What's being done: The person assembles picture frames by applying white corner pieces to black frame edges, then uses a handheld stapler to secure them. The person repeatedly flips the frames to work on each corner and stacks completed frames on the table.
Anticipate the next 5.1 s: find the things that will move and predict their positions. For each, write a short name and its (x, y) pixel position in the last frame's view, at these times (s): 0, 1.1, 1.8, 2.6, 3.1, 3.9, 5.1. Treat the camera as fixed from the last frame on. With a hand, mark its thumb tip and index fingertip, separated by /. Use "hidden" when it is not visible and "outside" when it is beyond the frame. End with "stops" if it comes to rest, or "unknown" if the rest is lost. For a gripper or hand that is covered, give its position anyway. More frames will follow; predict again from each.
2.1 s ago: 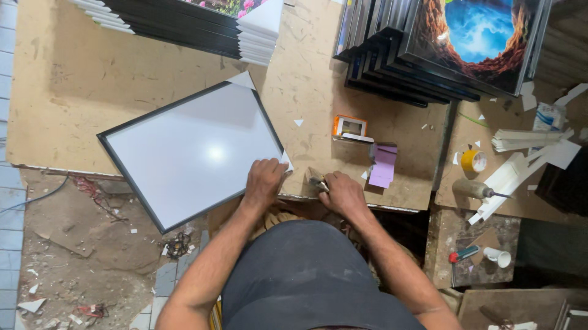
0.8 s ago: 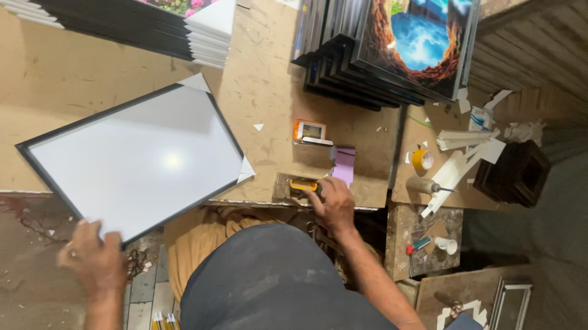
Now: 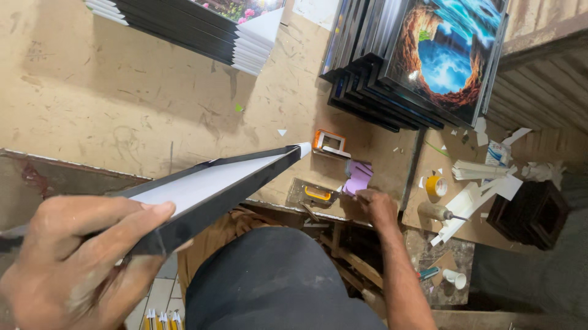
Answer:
black picture frame with waterfall and fire print: (202, 191) (158, 178) (177, 192) (164, 147) (164, 141) (165, 142) (211, 187)
metal stapler with yellow grip: (312, 194) (312, 194) (308, 194) (305, 193) (276, 184) (266, 184) (297, 206)
white card corner piece: (303, 149) hidden hidden (181, 59) (179, 57) (179, 56) hidden
white card corner piece: (355, 185) (264, 169) (274, 230) (256, 179) (257, 173) (255, 173) (326, 173)
left hand: (160, 243)/(154, 212) (247, 184)/(239, 179) (270, 254)/(272, 202) (257, 187)/(257, 178) (262, 185)/(259, 175) (260, 186)/(256, 173) (241, 212)/(230, 178)
right hand: (357, 197)/(356, 190) (291, 171)/(301, 162) (268, 201)/(280, 218) (306, 214)/(311, 193) (284, 196)/(292, 187) (262, 187)/(281, 183) (389, 170)/(391, 167)

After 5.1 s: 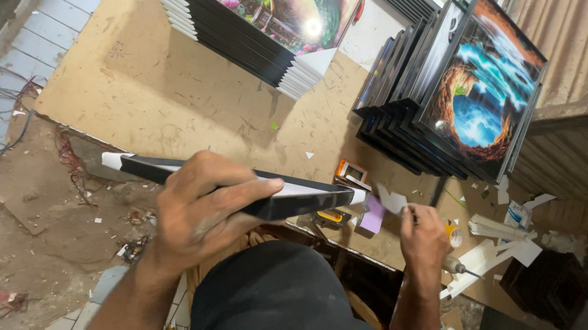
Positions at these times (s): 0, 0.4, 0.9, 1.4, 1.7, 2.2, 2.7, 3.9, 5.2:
black picture frame with waterfall and fire print: (253, 188) (229, 161) (227, 163) (221, 178) (228, 181) (205, 158) (203, 151) (200, 157) outside
metal stapler with yellow grip: (331, 218) (331, 218) (331, 218) (323, 217) (320, 216) (318, 216) (309, 211) (316, 203) (321, 205)
white card corner piece: hidden hidden hidden hidden hidden (143, 103) (131, 108) (126, 105) hidden
white card corner piece: (358, 195) hidden hidden hidden hidden (279, 107) (269, 100) (267, 105) hidden
white card corner piece: (391, 200) (349, 180) (333, 184) (308, 215) (303, 238) (288, 189) (284, 183) (278, 190) hidden
left hand: (272, 217)/(273, 182) (323, 210)/(323, 155) (313, 190)/(302, 174) (298, 237)/(298, 211) (288, 251)/(311, 213) (286, 204)/(287, 190) (284, 195)/(285, 184) (249, 204)/(246, 199) outside
right hand: (407, 210)/(409, 207) (374, 195)/(392, 181) (349, 190)/(364, 180) (321, 212)/(320, 203) (287, 204)/(300, 228) (310, 228)/(324, 209) (306, 218)/(316, 213) (304, 201)/(322, 196) (304, 104)/(334, 95)

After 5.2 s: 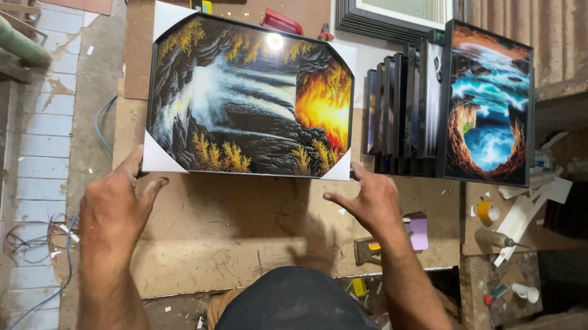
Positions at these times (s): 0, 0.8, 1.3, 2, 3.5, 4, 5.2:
black picture frame with waterfall and fire print: (250, 96) (232, 98) stops
black picture frame with blue cave print: (489, 105) (489, 105) (433, 192) hidden outside outside (277, 298)
white card corner piece: hidden hidden hidden hidden outside outside (335, 295)
left hand: (167, 181)/(146, 144) (205, 242)/(180, 216) (302, 267)/(288, 236) unknown
right hand: (331, 189)/(352, 166) (437, 177)/(425, 175) (478, 264)/(464, 247) (400, 261)/(411, 236) (405, 325)/(426, 322) outside (365, 258)/(370, 239)

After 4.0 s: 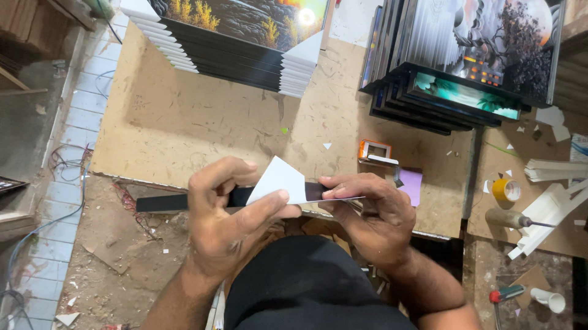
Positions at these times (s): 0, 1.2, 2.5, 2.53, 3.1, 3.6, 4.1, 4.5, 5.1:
black picture frame with blue cave print: (234, 199) (226, 171) (213, 159) (213, 158) (208, 159) (228, 222) (230, 207) (229, 182) (231, 183)
metal stapler with yellow grip: hidden (358, 189) (306, 196) (307, 196) (348, 198) stops
white card corner piece: (285, 183) (290, 200) (294, 186) (294, 186) (301, 181) (341, 207) (350, 206) hidden hidden
white card corner piece: hidden hidden hidden hidden hidden (409, 188) (426, 148) (341, 169) (299, 164)
left hand: (297, 216)/(284, 196) (292, 216)/(285, 202) (300, 197)/(296, 184) (298, 199)/(295, 182) (206, 255)/(205, 241) (228, 238)/(214, 213) (263, 217)/(261, 184) (308, 198)/(292, 155) (306, 192)/(285, 175)
right hand: (326, 205)/(337, 190) (347, 205)/(354, 185) (306, 201)/(319, 197) (309, 203)/(322, 197) (406, 206)/(411, 192) (411, 198)/(412, 197) (448, 162)/(449, 162) (375, 177)/(386, 166) (337, 187)/(345, 168)

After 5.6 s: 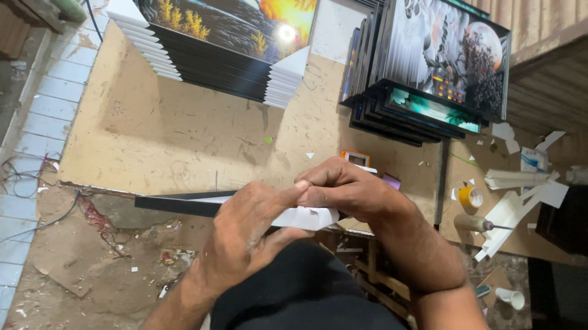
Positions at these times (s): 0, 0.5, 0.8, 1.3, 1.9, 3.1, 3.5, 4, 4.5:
black picture frame with blue cave print: (230, 204) (201, 188) (211, 184) (208, 180) (207, 181) (224, 200) (208, 192) (212, 190) (202, 210)
metal stapler with yellow grip: (329, 206) (327, 207) (325, 206) (307, 200) (306, 201) (324, 217) (324, 217) hidden hidden
white card corner piece: hidden (286, 136) (258, 119) (257, 117) (256, 117) (322, 178) hidden hidden hidden
white card corner piece: (305, 217) (301, 189) (294, 191) (292, 190) (292, 190) hidden hidden hidden hidden
white card corner piece: hidden hidden hidden hidden hidden (379, 154) (290, 174) (266, 175) (270, 214)
left hand: (309, 234)/(303, 190) (300, 208)/(297, 189) (296, 198)/(294, 194) (299, 198)/(295, 189) (294, 202)/(293, 186) (253, 205)/(237, 173) (286, 195)/(262, 152) (281, 195)/(261, 182) (271, 237)/(251, 207)
right hand: (305, 192)/(316, 212) (326, 207)/(334, 192) (327, 225)/(333, 208) (303, 207)/(315, 207) (298, 204)/(313, 204) (401, 170)/(400, 168) (313, 179)/(326, 162) (304, 185)/(315, 169) (280, 199)/(275, 204)

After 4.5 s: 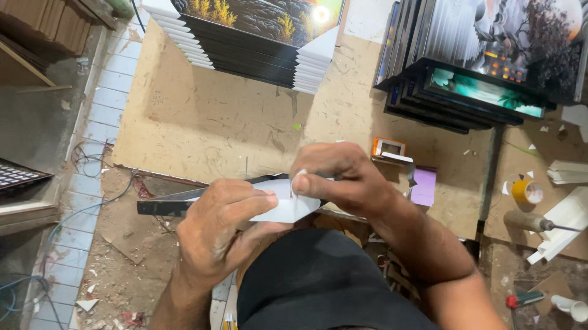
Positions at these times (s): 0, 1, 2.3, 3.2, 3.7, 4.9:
black picture frame with blue cave print: (221, 197) (227, 156) (226, 154) (233, 205) (232, 177) (237, 186)
metal stapler with yellow grip: hidden (358, 196) (327, 185) (354, 193) (354, 193) hidden
white card corner piece: hidden (159, 127) (161, 129) (142, 205) (138, 185) (156, 179)
white card corner piece: (287, 204) (303, 178) (302, 178) (347, 180) hidden hidden
white card corner piece: hidden hidden hidden (423, 191) (402, 158) (311, 196)
left hand: (287, 226)/(266, 196) (309, 187)/(304, 178) (290, 201)/(283, 186) (214, 252)/(209, 233) (309, 183)/(291, 148) (311, 213)/(298, 182)
right hand: (297, 189)/(292, 193) (361, 215)/(367, 198) (328, 195)/(344, 184) (432, 200)/(426, 193) (424, 178)/(431, 168) (313, 169)/(324, 192)

